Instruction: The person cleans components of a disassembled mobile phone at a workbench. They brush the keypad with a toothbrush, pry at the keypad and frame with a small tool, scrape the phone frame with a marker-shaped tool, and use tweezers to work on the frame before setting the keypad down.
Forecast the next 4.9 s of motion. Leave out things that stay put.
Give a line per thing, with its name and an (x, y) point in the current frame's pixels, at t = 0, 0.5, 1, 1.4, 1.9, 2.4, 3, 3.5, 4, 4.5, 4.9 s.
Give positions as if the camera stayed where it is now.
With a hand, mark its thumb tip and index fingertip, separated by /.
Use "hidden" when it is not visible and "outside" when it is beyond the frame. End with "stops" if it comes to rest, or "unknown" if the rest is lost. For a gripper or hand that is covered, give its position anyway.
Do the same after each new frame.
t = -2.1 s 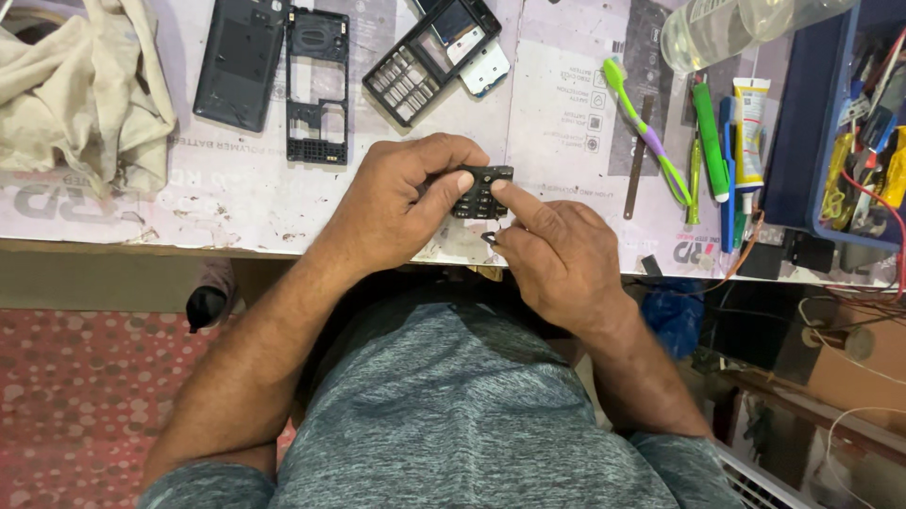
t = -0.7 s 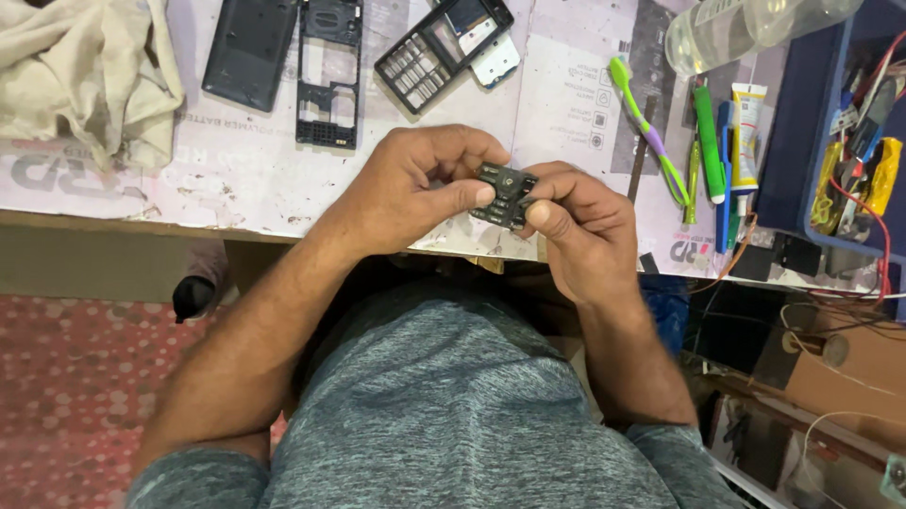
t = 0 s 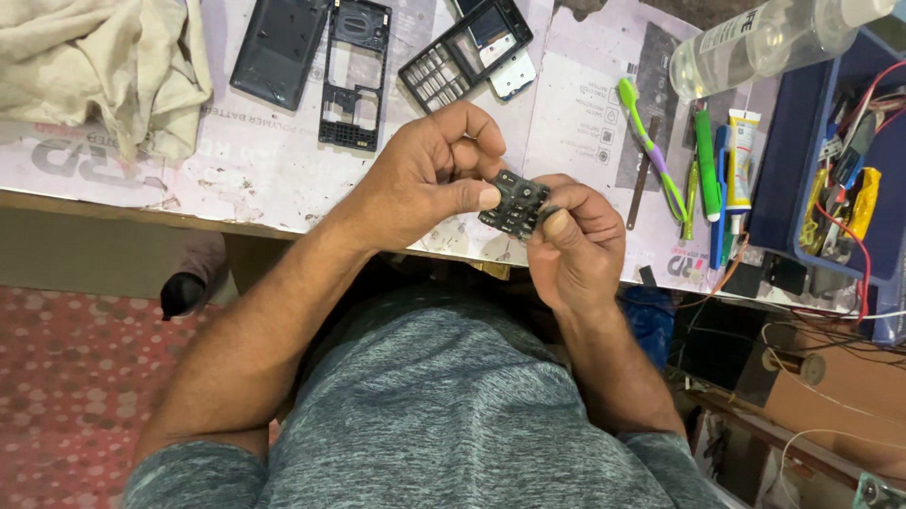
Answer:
small black key piece: hidden hidden hidden hidden hidden hidden hidden (559, 186) (590, 173) (526, 199) (523, 199)
left hand: (496, 197)/(498, 152) (497, 199)/(496, 153) (497, 202)/(505, 147) (501, 208)/(513, 200) (496, 194)/(507, 187) (497, 192)/(510, 185) (495, 195)/(509, 181) (493, 192)/(507, 176) (493, 195)/(506, 179) (494, 192)/(506, 180) (496, 190)/(509, 172)
right hand: (560, 217)/(549, 209) (554, 225)/(545, 217) (542, 233)/(540, 225) (545, 228)/(540, 220) (548, 207)/(566, 203) (517, 207)/(538, 197) (512, 214)/(526, 199) (575, 195)/(572, 180) (613, 178)/(596, 176) (516, 210)/(543, 183) (516, 211)/(536, 188)

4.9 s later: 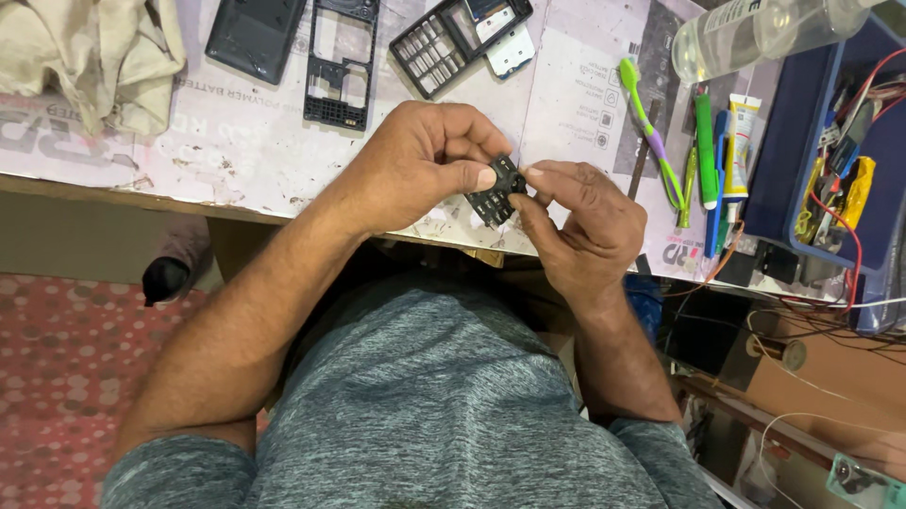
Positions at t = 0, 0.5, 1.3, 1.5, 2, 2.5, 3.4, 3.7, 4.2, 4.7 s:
left hand: (491, 174)/(506, 155) (489, 175)/(503, 156) (493, 179)/(503, 163) (494, 179)/(504, 162) (496, 181)/(499, 159) (485, 196)/(498, 156) (489, 188)/(492, 146) (489, 184)/(495, 146) (491, 182)/(494, 147) (497, 187)/(505, 176)
right hand: (512, 196)/(534, 172) (506, 197)/(520, 180) (511, 200)/(521, 182) (510, 201)/(520, 183) (497, 192)/(512, 178) (525, 214)/(516, 201) (523, 204)/(515, 200) (516, 203)/(517, 192) (512, 190)/(523, 184) (519, 192)/(524, 185)

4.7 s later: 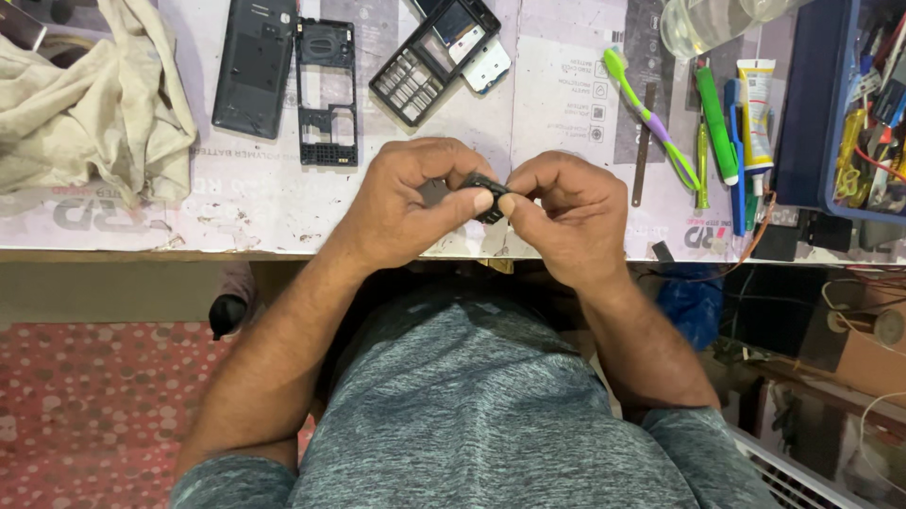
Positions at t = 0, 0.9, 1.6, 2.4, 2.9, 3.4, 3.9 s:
black rubber phone keypad: (486, 197) (481, 196) (479, 200) (514, 179) (519, 179) (523, 194) (537, 245)
left hand: (484, 201)/(490, 189) (477, 190)/(484, 177) (477, 190)/(475, 183) (476, 186)/(472, 157) (520, 213)/(508, 161) (542, 268)/(528, 181) (520, 260)/(536, 229)
right hand: (508, 201)/(512, 193) (504, 193)/(507, 174) (493, 193)/(494, 184) (548, 152)/(554, 141) (613, 139)/(627, 136) (587, 145)/(606, 137) (577, 147)/(591, 141)

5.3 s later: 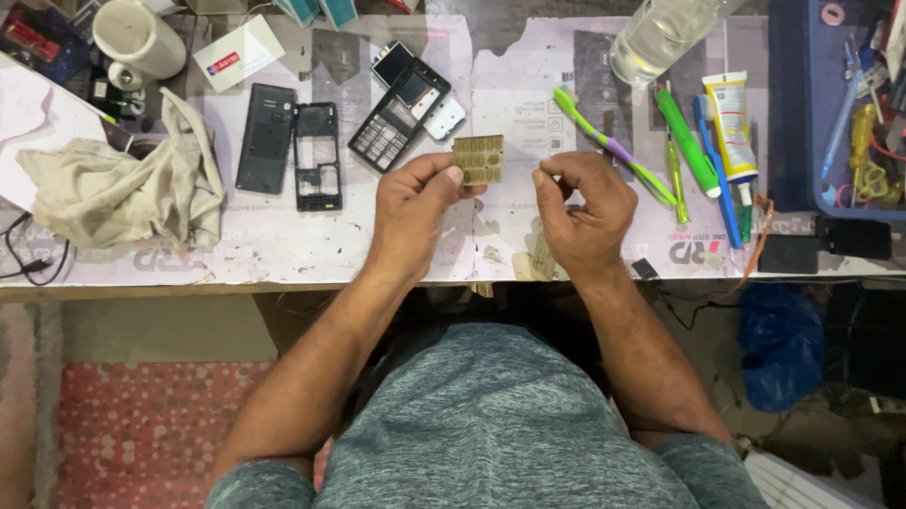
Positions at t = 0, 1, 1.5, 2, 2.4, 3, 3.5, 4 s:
black rubber phone keypad: (478, 160) (522, 139) (533, 173) stops
black phone front frame with key grid: (399, 115) (399, 115) (399, 115) (407, 105) (422, 114) (440, 164) (405, 164) (391, 137)
green and purple toothbrush: (613, 146) (613, 146) (613, 146) (613, 146) (618, 150) (618, 136) (478, 226) (471, 205)
left hand: (456, 174)/(473, 167) (511, 164)/(511, 123) (480, 183)/(484, 177) (417, 137)/(385, 101) (439, 154)/(413, 103) (423, 160)/(452, 134) (385, 174)/(414, 127) (353, 118)/(428, 109)
right hand: (539, 172)/(547, 165) (555, 171)/(563, 170) (573, 166)/(584, 163) (549, 162)/(561, 158) (598, 149)/(609, 141) (598, 135)/(606, 122) (479, 243)/(457, 211) (484, 222)/(451, 190)

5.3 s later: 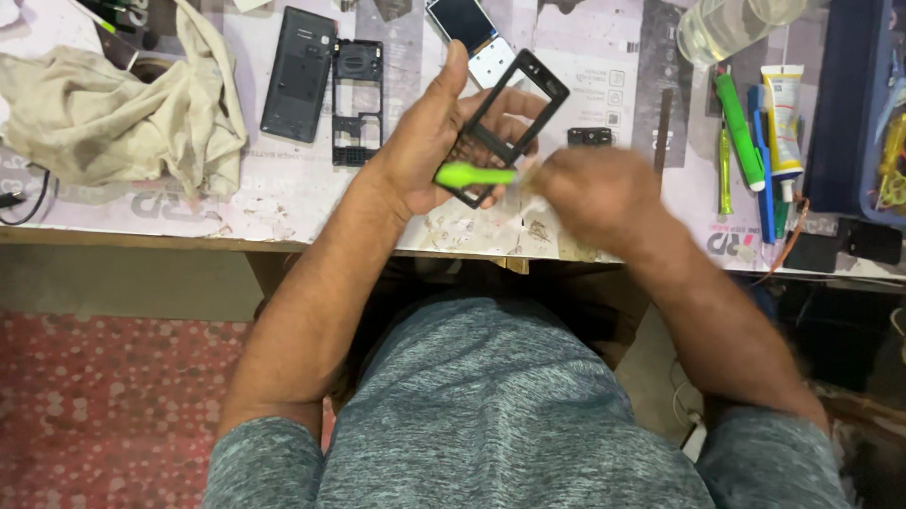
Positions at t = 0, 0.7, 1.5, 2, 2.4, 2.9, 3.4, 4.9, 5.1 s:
black phone front frame with key grid: (501, 129) (500, 121) (498, 112) (502, 121) (477, 97) (448, 93) (436, 116) (472, 119) (494, 114)
green and purple toothbrush: (535, 178) (557, 160) (545, 193) (622, 122) (675, 118) (632, 95) stops
left hand: (448, 41)/(548, 111) (447, 56)/(537, 102) (450, 50)/(536, 103) (461, 55)/(532, 111) (450, 55)/(527, 91) (406, 109)/(484, 65) (415, 160)/(462, 78) (466, 169)/(495, 91) (485, 131)/(499, 118)
right hand: (537, 167)/(534, 173) (542, 167)/(553, 158) (538, 195)/(549, 181) (604, 127)/(620, 115) (657, 125)/(677, 102) (514, 202)/(533, 151) (497, 214)/(524, 136) (521, 185)/(530, 165) (525, 195)/(535, 173)

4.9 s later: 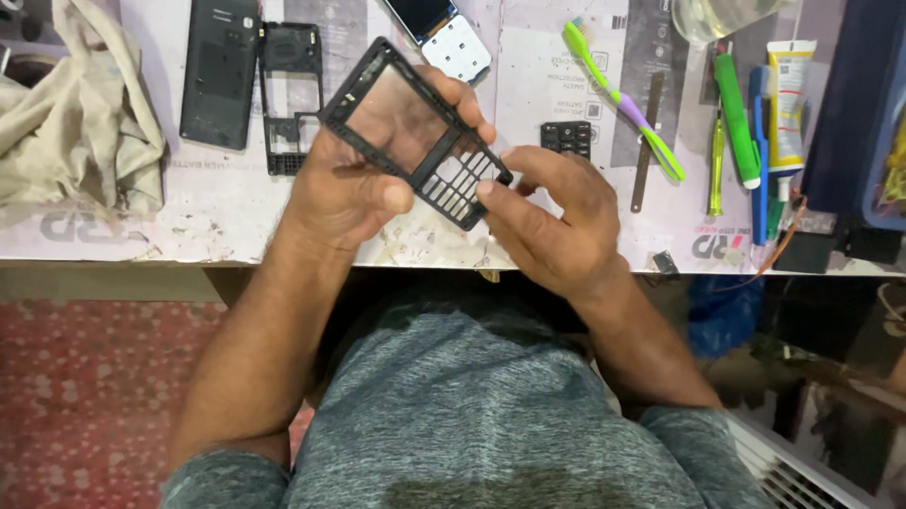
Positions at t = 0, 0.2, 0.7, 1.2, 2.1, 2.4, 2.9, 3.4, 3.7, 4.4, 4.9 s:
black phone front frame with key grid: (416, 133) (446, 122) (445, 103) (416, 75) (423, 48) (454, 104) (432, 120) (431, 99) (446, 102) (410, 71) (433, 71)
left hand: (405, 203)/(442, 99) (431, 150)/(451, 128) (422, 121)/(441, 128) (412, 107)/(428, 92) (398, 105)/outside (412, 121)/(527, 53) (404, 131)/(493, 95) (398, 90)/(487, 81) (410, 81)/(500, 87) (357, 32)/(462, 42) (373, 28)/(484, 30)
right hand: (481, 200)/(488, 183) (487, 211)/(499, 185) (508, 209)/(494, 193) (489, 183)/(541, 97) (554, 140)/(570, 163) (551, 170)/(573, 219) (505, 184)/(548, 212) (489, 185)/(526, 194) (482, 181)/(525, 195) (478, 198)/(494, 199) (760, 173)/(774, 151)

